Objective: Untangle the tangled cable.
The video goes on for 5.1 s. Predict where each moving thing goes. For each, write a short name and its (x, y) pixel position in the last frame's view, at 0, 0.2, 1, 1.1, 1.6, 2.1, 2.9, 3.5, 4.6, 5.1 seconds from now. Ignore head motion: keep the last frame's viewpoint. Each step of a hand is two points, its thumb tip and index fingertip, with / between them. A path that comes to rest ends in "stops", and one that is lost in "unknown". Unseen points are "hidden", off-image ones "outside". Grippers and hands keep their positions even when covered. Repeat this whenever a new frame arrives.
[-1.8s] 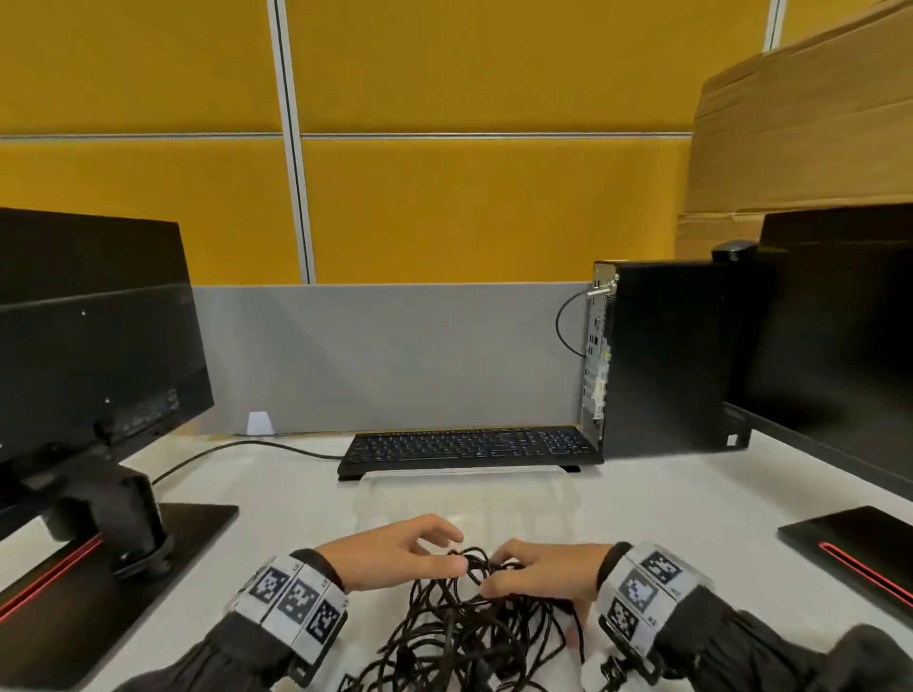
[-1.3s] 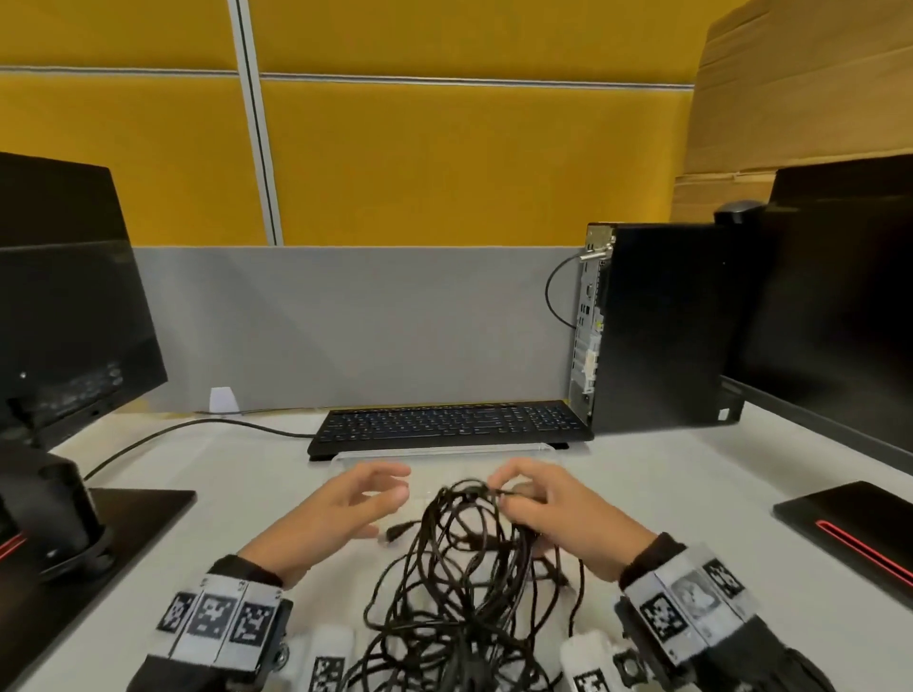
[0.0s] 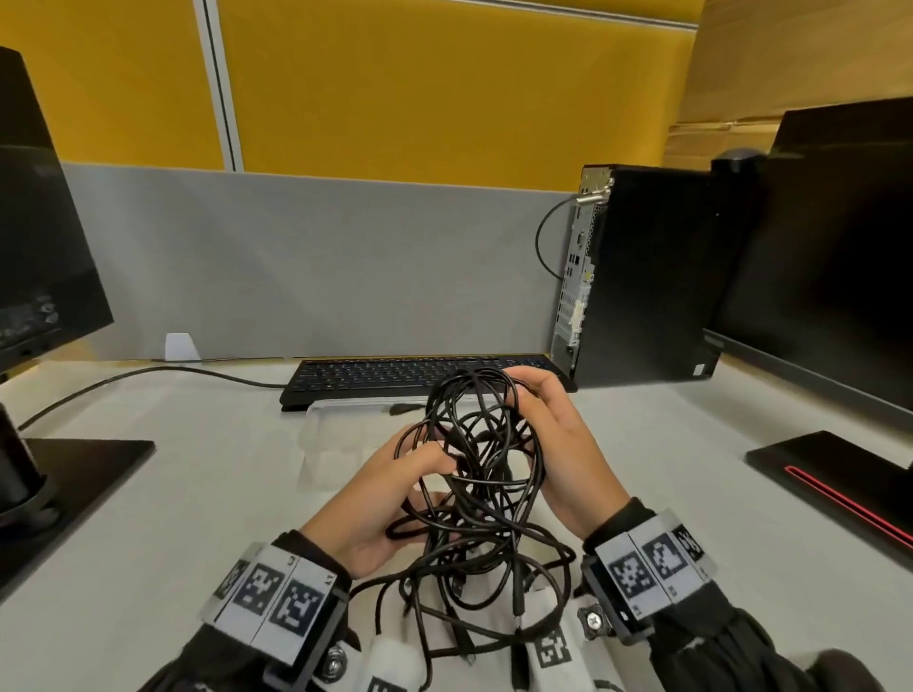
tangled bundle of black cables: (474, 492) (463, 474) (450, 435) (455, 426) (462, 430) (473, 435) (451, 429) (448, 422) (428, 453) (437, 471)
left hand: (465, 467)/(458, 451) (442, 455)/(442, 440) (405, 409)/(423, 386) (408, 400)/(419, 367) (435, 449)/(437, 366) (438, 446)/(437, 364) (402, 402)/(418, 396) (390, 418)/(401, 405) (400, 440)/(396, 420) (411, 451)/(394, 430)
right hand: (507, 389)/(493, 375) (500, 393)/(482, 368) (520, 378)/(501, 384) (528, 376)/(507, 388) (537, 393)/(528, 397) (540, 393)/(529, 396) (551, 373)/(540, 373) (584, 358)/(561, 357) (539, 254)/(526, 267) (467, 348)/(457, 355)

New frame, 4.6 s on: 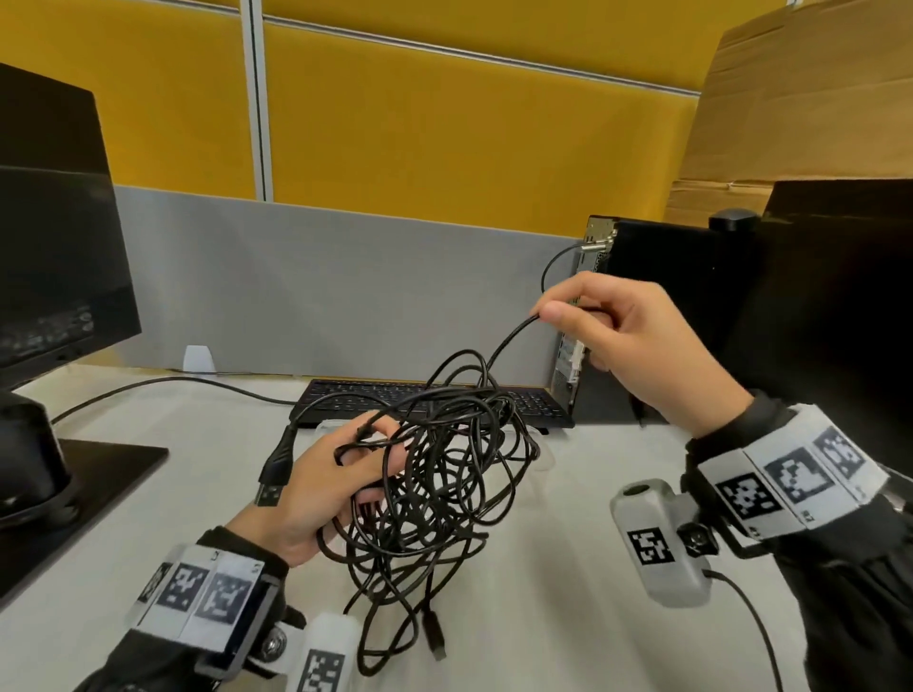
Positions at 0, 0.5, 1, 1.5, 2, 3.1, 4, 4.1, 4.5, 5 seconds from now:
tangled bundle of black cables: (431, 478) (439, 494) (431, 488) (421, 473) (429, 473) (376, 451) (342, 444) (353, 456) (367, 448) (354, 446)
left hand: (408, 465)/(403, 445) (416, 475)/(400, 454) (391, 455)/(381, 446) (372, 462)/(374, 440) (357, 463)/(388, 426) (337, 406)/(327, 410) (315, 404)/(296, 404) (323, 416)/(315, 409) (327, 413)/(321, 408) (317, 412)/(314, 404)
right hand: (540, 305)/(529, 315) (471, 384)/(462, 390) (479, 361)/(465, 370) (508, 292)/(493, 299) (470, 324)/(455, 332) (577, 341)/(561, 364) (725, 393)/(727, 417) (685, 391)/(685, 398) (625, 400)/(620, 401) (624, 464)/(635, 486)

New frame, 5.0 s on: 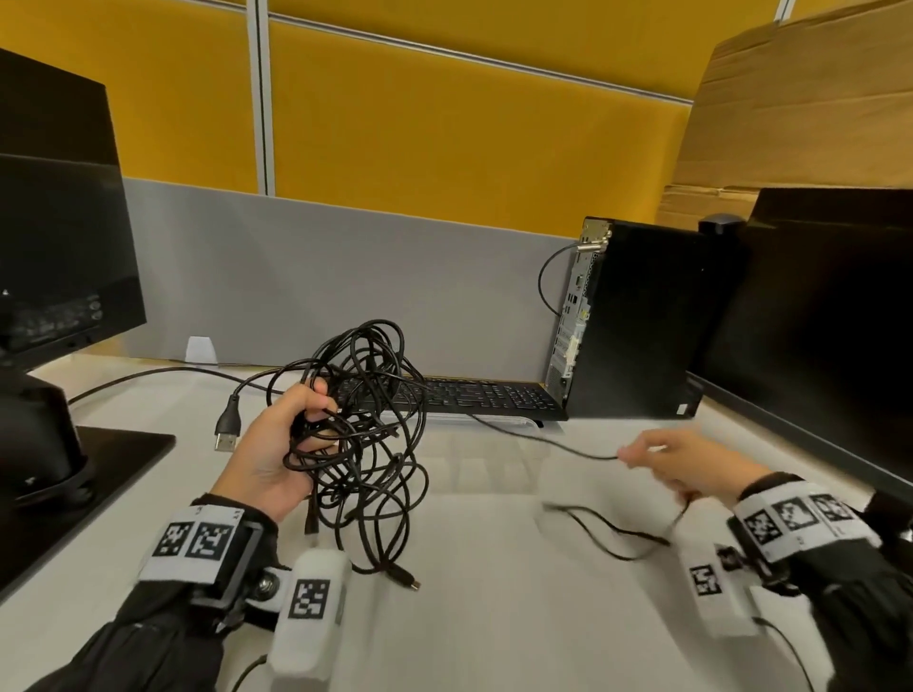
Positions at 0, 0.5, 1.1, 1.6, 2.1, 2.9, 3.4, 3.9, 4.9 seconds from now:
tangled bundle of black cables: (364, 431) (390, 442) (436, 481) (444, 489) (446, 494) (481, 509) (427, 502) (400, 488) (400, 497)
left hand: (328, 398)/(328, 390) (360, 399)/(361, 389) (378, 432)/(430, 400) (405, 441)/(431, 404) (425, 448)/(445, 404) (470, 563)/(470, 443) (424, 499)/(414, 454) (391, 472)/(380, 442) (382, 487)/(383, 457)
right hand: (616, 452)/(626, 473) (523, 436)/(511, 395) (493, 383)/(482, 388) (487, 398)/(477, 385) (417, 482)/(427, 478) (530, 360)/(505, 354) (640, 297)/(629, 272) (635, 377)/(678, 419) (448, 464)/(460, 484)

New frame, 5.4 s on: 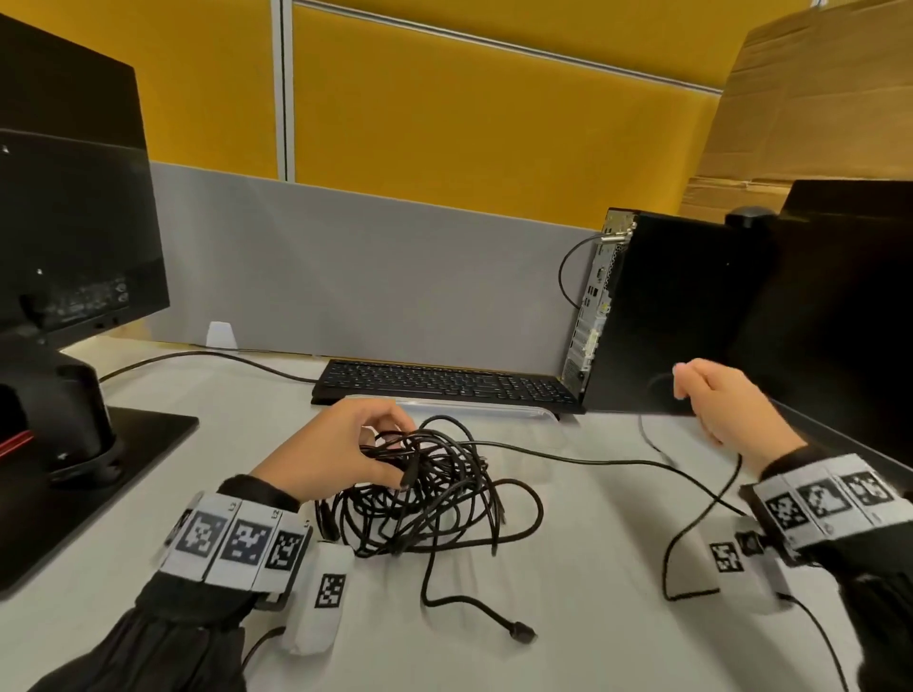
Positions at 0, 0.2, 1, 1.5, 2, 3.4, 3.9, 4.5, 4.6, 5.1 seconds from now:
tangled bundle of black cables: (417, 492) (428, 500) (441, 532) (495, 468) (493, 420) (460, 424) (453, 421) (443, 434) (440, 439) (457, 429)
left hand: (411, 481)/(421, 438) (417, 486)/(435, 429) (405, 521)/(415, 461) (408, 424)/(414, 379) (466, 436)/(444, 393) (432, 411)/(413, 397) (423, 403)/(409, 366) (426, 406)/(416, 378) (426, 408)/(414, 380) (425, 392)/(387, 351)
right hand: (681, 368)/(676, 396) (594, 403)/(595, 385) (454, 491)/(447, 507) (536, 407)/(527, 435) (564, 381)/(533, 386) (541, 422)/(526, 427) (548, 411)/(551, 432) (494, 432)/(515, 448) (494, 450)/(516, 456) (512, 421)/(512, 431)

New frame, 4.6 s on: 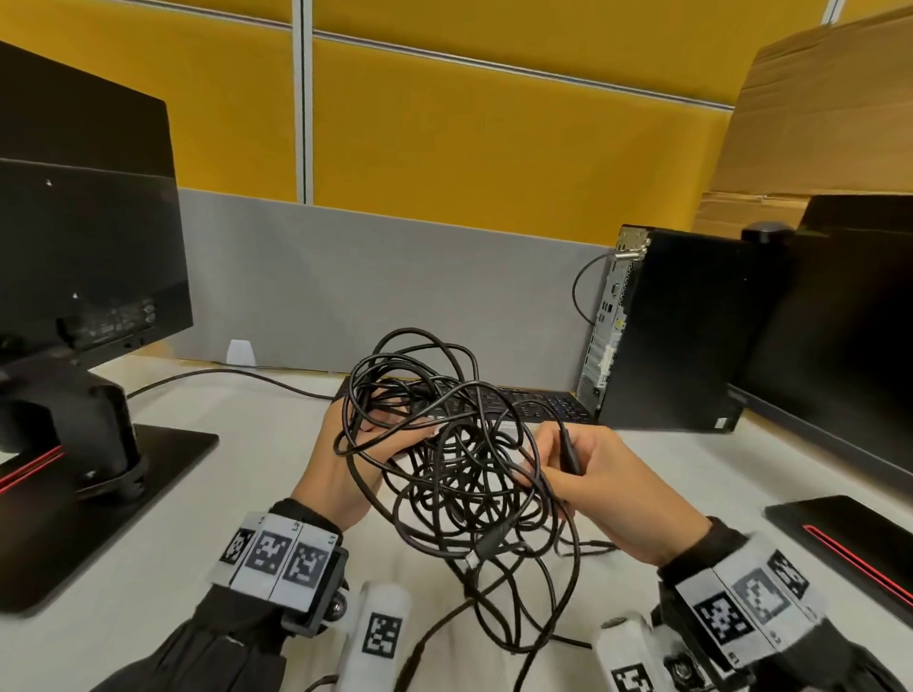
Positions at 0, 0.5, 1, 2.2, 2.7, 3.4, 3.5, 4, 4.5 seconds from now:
tangled bundle of black cables: (456, 459) (474, 449) (488, 468) (485, 505) (473, 537) (596, 543) (600, 546) (571, 546) (601, 543)
single black cable: hidden hidden hidden hidden hidden (276, 427) (275, 439) (386, 581) (280, 443)
left hand: (443, 429)/(431, 400) (442, 413)/(404, 371) (405, 439)/(437, 405) (412, 414)/(433, 394) (418, 416)/(443, 404) (226, 387)/(222, 357) (244, 389)/(248, 352) (489, 478)/(500, 483) (264, 357)/(271, 367)
right hand: (511, 472)/(534, 478) (529, 442)/(529, 452) (555, 451)/(552, 466) (552, 479)/(560, 492) (464, 477)/(448, 442) (583, 486)/(585, 507) (584, 482)/(586, 505) (556, 482)/(569, 503) (589, 473)/(594, 508)

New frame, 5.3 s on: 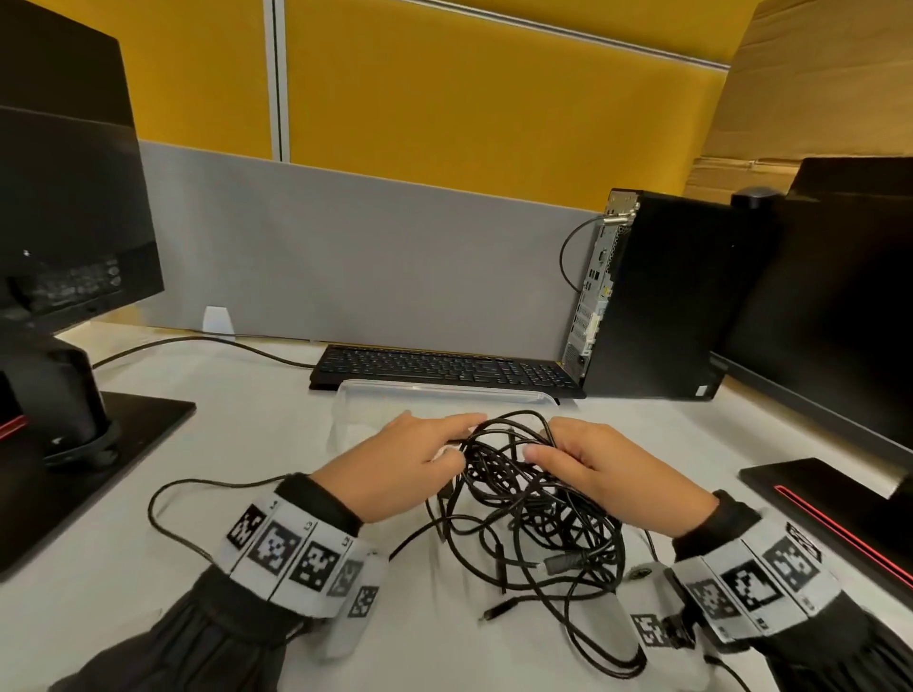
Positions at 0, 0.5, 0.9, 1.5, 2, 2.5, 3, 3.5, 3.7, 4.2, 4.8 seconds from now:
tangled bundle of black cables: (535, 507) (562, 491) (596, 488) (546, 487) (608, 480) (613, 489) (620, 485) (564, 474) (534, 469) (502, 453) (456, 452)
single black cable: (193, 485) (297, 418) (303, 410) (392, 547) (393, 482) (471, 581) (342, 336) (255, 395) (264, 398) stops
left hand: (464, 438)/(497, 409) (277, 310)/(296, 328) (193, 318)/(210, 324) (472, 424)/(495, 414) (388, 413)/(406, 404) (489, 557)/(491, 564) (276, 223)/(290, 230) (236, 375)/(211, 321) (324, 358)/(292, 286) (498, 402)/(452, 352) (421, 399)/(430, 404)
right hand: (518, 446)/(552, 475) (563, 422)/(574, 458) (600, 419)/(616, 459) (542, 419)/(552, 447) (617, 403)/(633, 445) (615, 409)/(630, 451) (632, 409)/(643, 453) (573, 392)/(593, 437) (545, 392)/(553, 433) (542, 388)/(510, 425) (550, 396)/(539, 434)

